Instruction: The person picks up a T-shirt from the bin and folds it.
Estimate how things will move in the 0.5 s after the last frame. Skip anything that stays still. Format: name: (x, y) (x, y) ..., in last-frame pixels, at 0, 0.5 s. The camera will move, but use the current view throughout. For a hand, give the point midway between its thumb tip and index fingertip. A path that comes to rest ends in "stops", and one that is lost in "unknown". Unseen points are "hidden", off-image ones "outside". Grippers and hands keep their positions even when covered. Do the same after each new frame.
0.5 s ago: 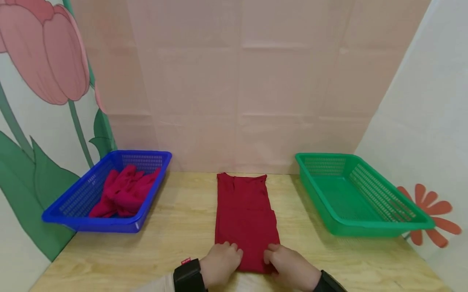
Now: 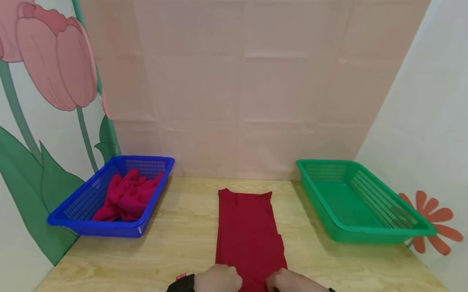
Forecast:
right hand: outside (289, 290)

